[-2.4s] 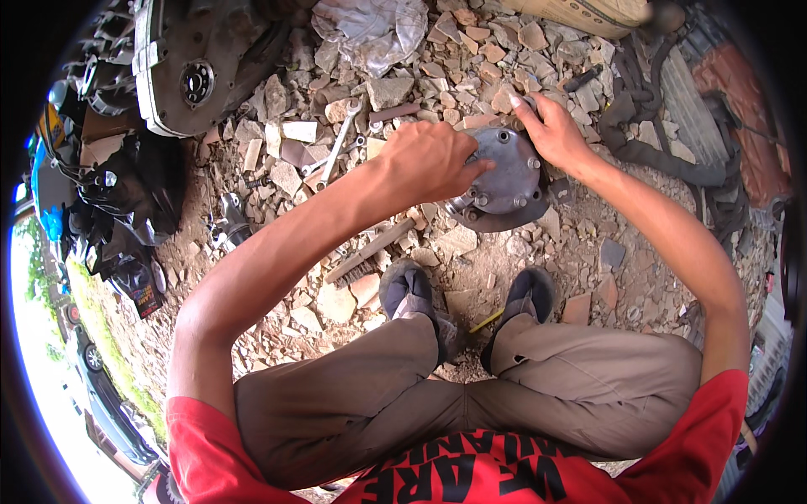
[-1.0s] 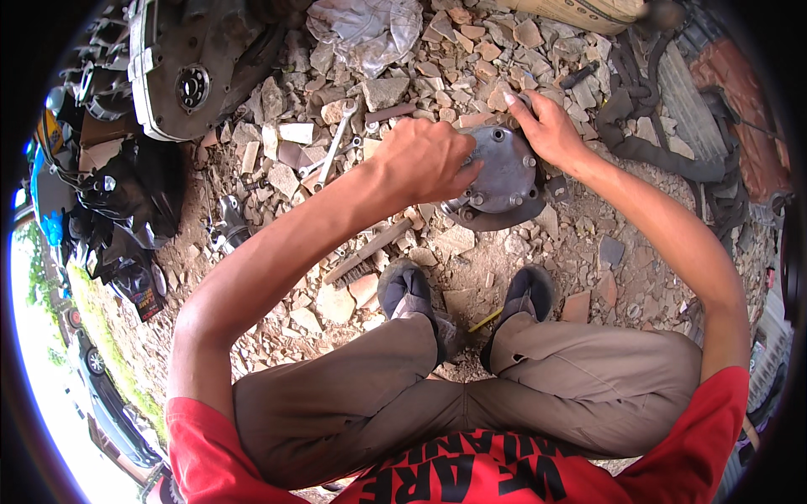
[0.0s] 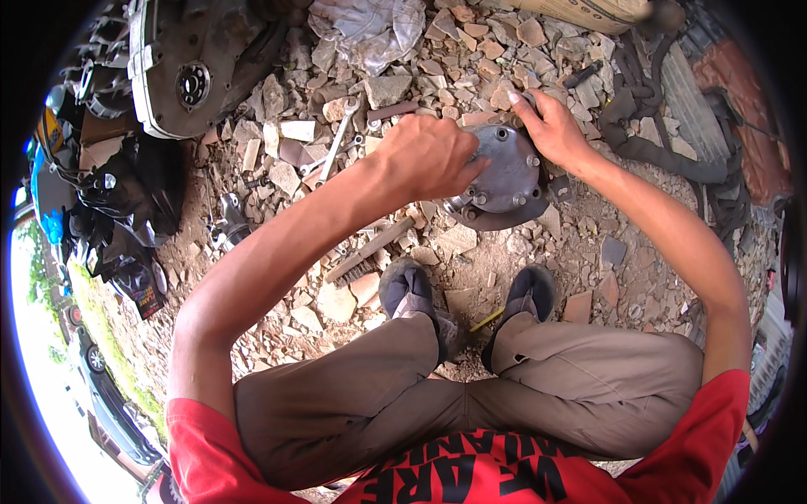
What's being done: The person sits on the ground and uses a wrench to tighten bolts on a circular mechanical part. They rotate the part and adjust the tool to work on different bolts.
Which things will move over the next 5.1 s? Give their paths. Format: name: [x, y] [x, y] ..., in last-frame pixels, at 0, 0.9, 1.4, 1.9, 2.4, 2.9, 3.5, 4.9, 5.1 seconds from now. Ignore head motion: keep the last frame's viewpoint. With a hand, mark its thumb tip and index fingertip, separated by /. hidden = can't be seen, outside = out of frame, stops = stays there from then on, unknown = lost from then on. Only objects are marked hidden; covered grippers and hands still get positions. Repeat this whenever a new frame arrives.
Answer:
left hand: [488, 163]/[447, 154] [486, 163]/[451, 150] [486, 162]/[448, 155] [478, 165]/[448, 154] [482, 162]/[455, 147] [477, 158]/[448, 148] [478, 166]/[451, 149] [473, 166]/[455, 144] [481, 171]/[461, 144]

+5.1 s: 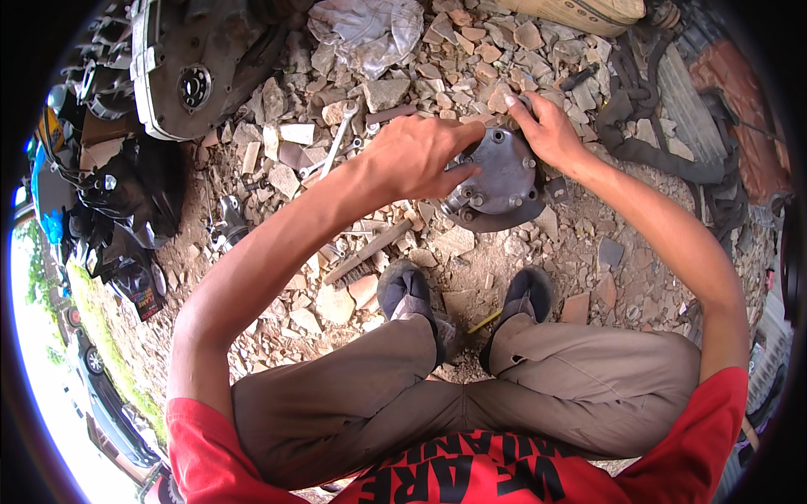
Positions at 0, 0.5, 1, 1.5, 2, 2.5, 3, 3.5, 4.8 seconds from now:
steel hex bolt: [464, 159] [466, 159] [467, 161] [465, 160] [467, 160] [465, 159] [445, 163] [427, 167] hidden
left hand: [478, 172]/[458, 147] [478, 167]/[457, 148] [482, 164]/[455, 148] [479, 167]/[455, 153] [472, 163]/[453, 140] [474, 174]/[464, 136] [474, 167]/[458, 152] [431, 168]/[423, 150] [433, 131]/[412, 135]

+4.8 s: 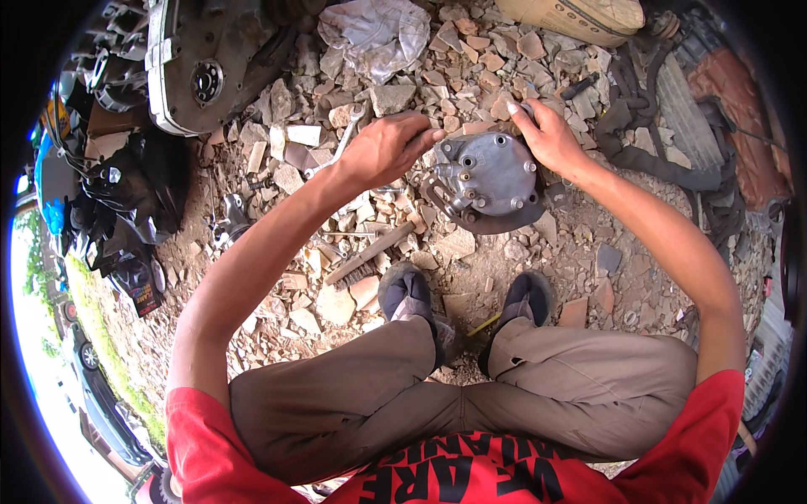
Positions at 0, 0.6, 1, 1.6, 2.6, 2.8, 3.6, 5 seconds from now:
round gray metal mechanical part: [489, 180] [489, 180] [489, 180] [489, 180] [493, 160] [491, 158] [495, 160] [495, 170]
large silver combination wrench: [527, 110] [529, 110] [568, 135] [564, 163] [551, 143] [549, 142] [547, 121] [481, 145]
left hand: [439, 134]/[418, 138] [428, 133]/[415, 133] [447, 145]/[427, 147] [522, 218]/[527, 142] [515, 224]/[532, 181] [515, 224]/[530, 184] [518, 217]/[528, 177] [510, 221]/[530, 176]
right hand: [510, 107]/[518, 111] [510, 109]/[516, 108] [531, 99]/[535, 113] [599, 119]/[584, 121] [596, 97]/[567, 100] [586, 95]/[562, 98] [571, 82]/[538, 77] [484, 26]/[456, 22]

